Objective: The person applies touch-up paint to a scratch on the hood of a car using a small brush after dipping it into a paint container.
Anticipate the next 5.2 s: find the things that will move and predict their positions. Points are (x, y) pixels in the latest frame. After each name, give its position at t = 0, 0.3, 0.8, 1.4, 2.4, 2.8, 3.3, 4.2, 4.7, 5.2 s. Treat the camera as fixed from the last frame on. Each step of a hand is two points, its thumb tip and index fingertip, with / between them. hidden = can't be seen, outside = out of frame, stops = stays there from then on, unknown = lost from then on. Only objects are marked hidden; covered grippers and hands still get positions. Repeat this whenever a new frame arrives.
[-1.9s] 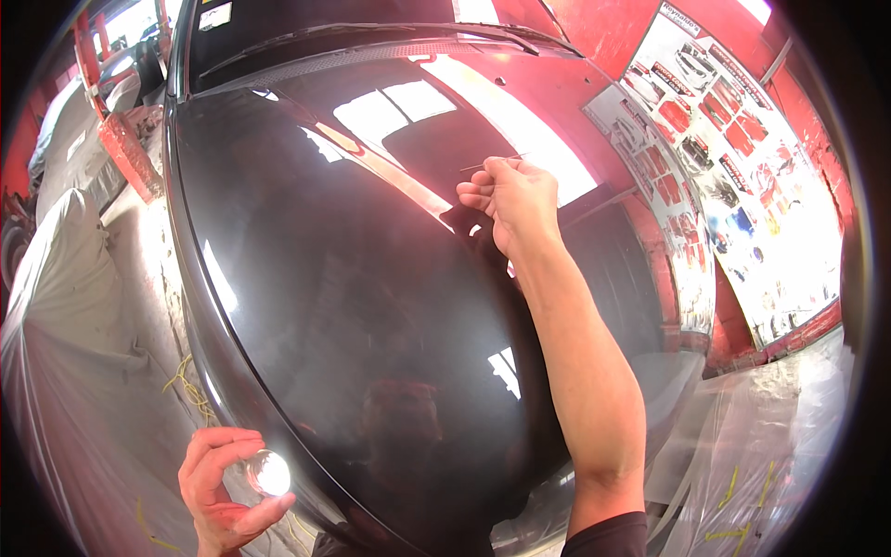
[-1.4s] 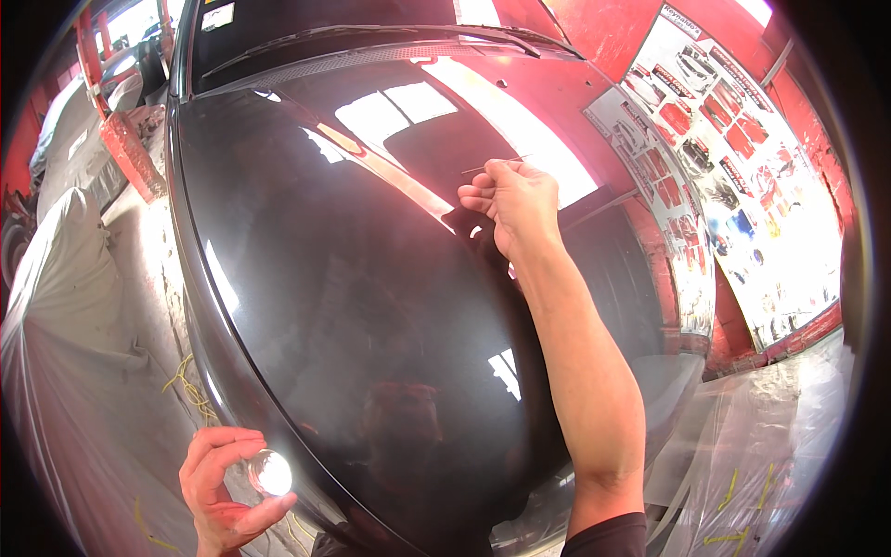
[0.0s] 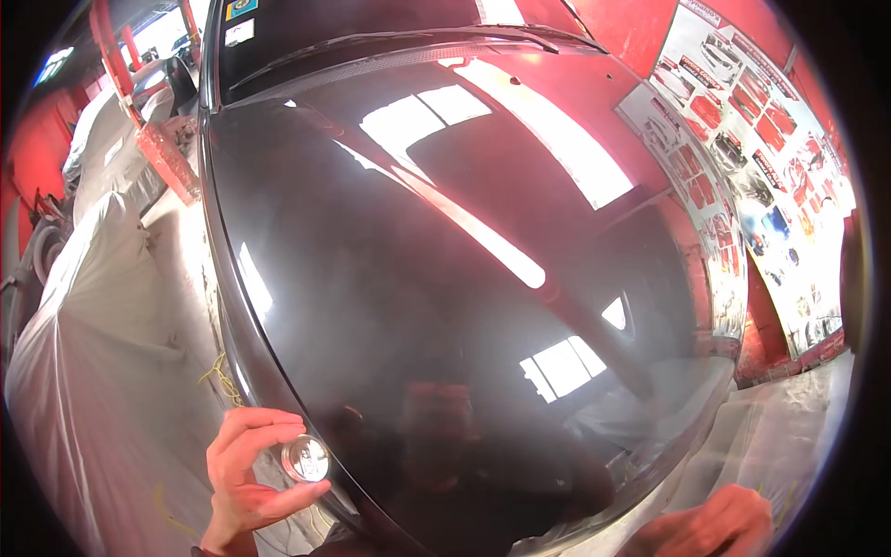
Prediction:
small round metal paint container: (308, 458) (295, 457) (323, 423) (361, 370) (308, 384) (295, 400) stops
thin wooden touch-up brush: hidden hidden hidden (394, 344) (535, 91) (512, 117) stops
right hand: (703, 538)/(702, 530) outside/(695, 556) (627, 490)/(639, 486) (411, 345)/(397, 336) (542, 82)/(537, 92) (510, 102)/(510, 111) (508, 113)/(508, 119) stops

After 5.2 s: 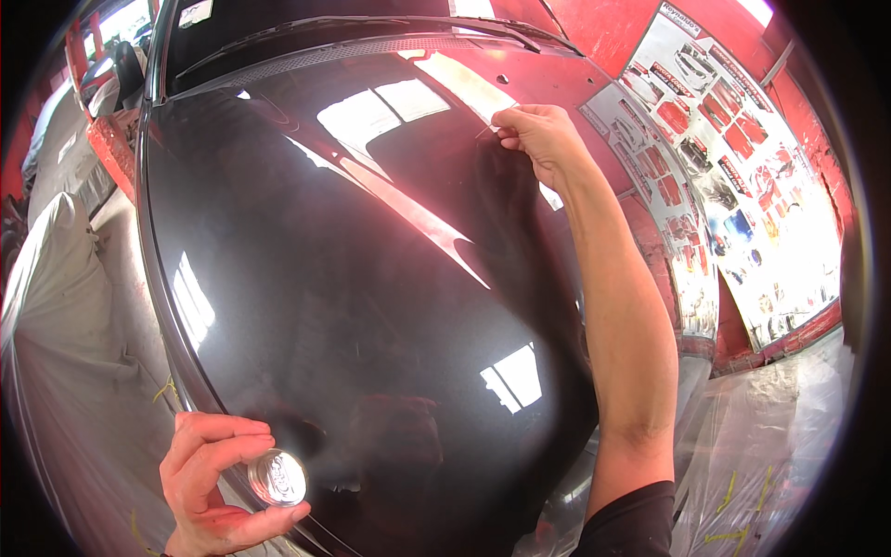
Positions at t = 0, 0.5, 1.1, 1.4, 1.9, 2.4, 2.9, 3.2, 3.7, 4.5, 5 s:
small round metal paint container: (277, 478) (278, 475) (283, 469) (296, 465) (334, 451) (331, 450) (288, 454) (277, 466) (280, 469) stops
thin wooden touch-up brush: (497, 124) (497, 124) (495, 122) (531, 111) (400, 414) (375, 433) (515, 95) (507, 116) (480, 109) (452, 121) (453, 121)
left hand: (305, 507)/(257, 447) (305, 505)/(257, 447) (304, 496)/(263, 443) (313, 490)/(278, 439) (348, 484)/(319, 423) (347, 481)/(317, 419) (308, 481)/(275, 433) (297, 491)/(258, 439) (300, 496)/(259, 441) (294, 502)/(256, 449) unknown
right hand: (496, 118)/(495, 125) (496, 118)/(495, 125) (494, 120)/(493, 127) (530, 109)/(523, 114) (402, 417)/(397, 411) (376, 436)/(362, 437) (526, 89)/(518, 102) (504, 107)/(503, 116) (481, 102)/(483, 113) (449, 122)/(453, 133) (453, 123)/(454, 132)

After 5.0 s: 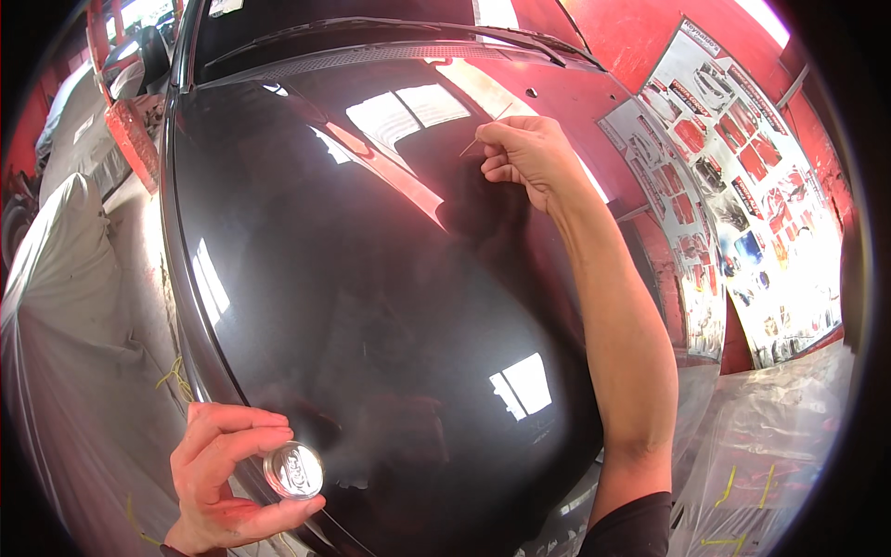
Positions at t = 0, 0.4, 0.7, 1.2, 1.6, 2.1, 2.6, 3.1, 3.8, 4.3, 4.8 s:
small round metal paint container: (294, 470) (296, 470) (297, 470) (297, 468) (322, 481) (346, 485) (341, 482) (288, 480) stops
thin wooden touch-up brush: (484, 131) (485, 132) (486, 132) (515, 130) (502, 391) (400, 484) (584, 284) (536, 134) (521, 146) stops
right hand: (485, 133)/(485, 142) (484, 133)/(486, 144) (485, 133)/(489, 144) (515, 118)/(517, 131) (508, 386)/(502, 394) (391, 486)/(386, 483) (577, 264)/(562, 263) (540, 124)/(533, 136) (521, 140)/(519, 150) stops

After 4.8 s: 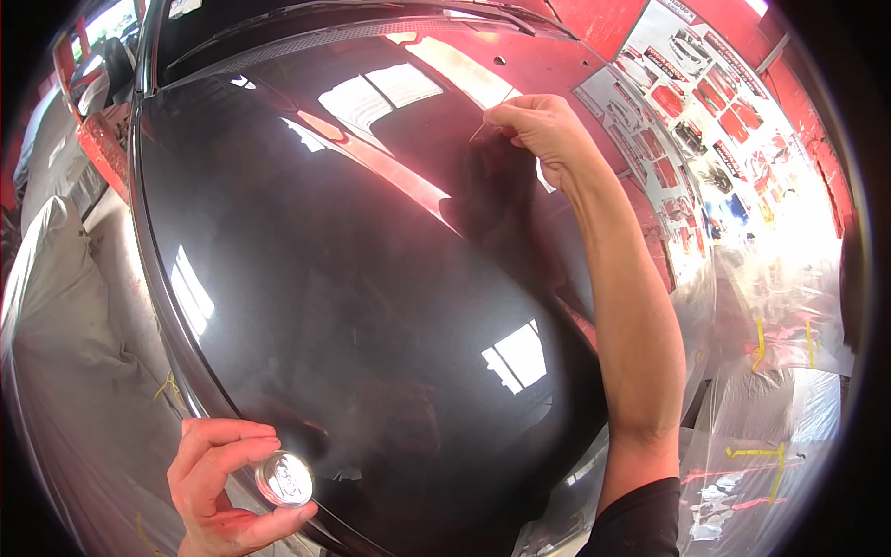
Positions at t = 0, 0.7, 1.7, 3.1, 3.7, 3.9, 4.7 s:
small round metal paint container: (284, 479) (285, 473) (315, 456) (292, 462) (285, 464) (290, 464) (294, 462)
thin wooden touch-up brush: (491, 117) (493, 119) (437, 275) (462, 111) stops
left hand: (307, 508)/(262, 450) (307, 501)/(262, 443) (335, 478)/(299, 427) (312, 484)/(274, 435) (308, 490)/(266, 437) (310, 486)/(273, 436) (316, 483)/(280, 437)
right hand: (490, 112)/(489, 123) (492, 115)/(493, 125) (455, 258)/(457, 258) (462, 105)/(462, 115) (454, 108)/(456, 120) (456, 111)/(460, 123) (457, 115)/(460, 126)

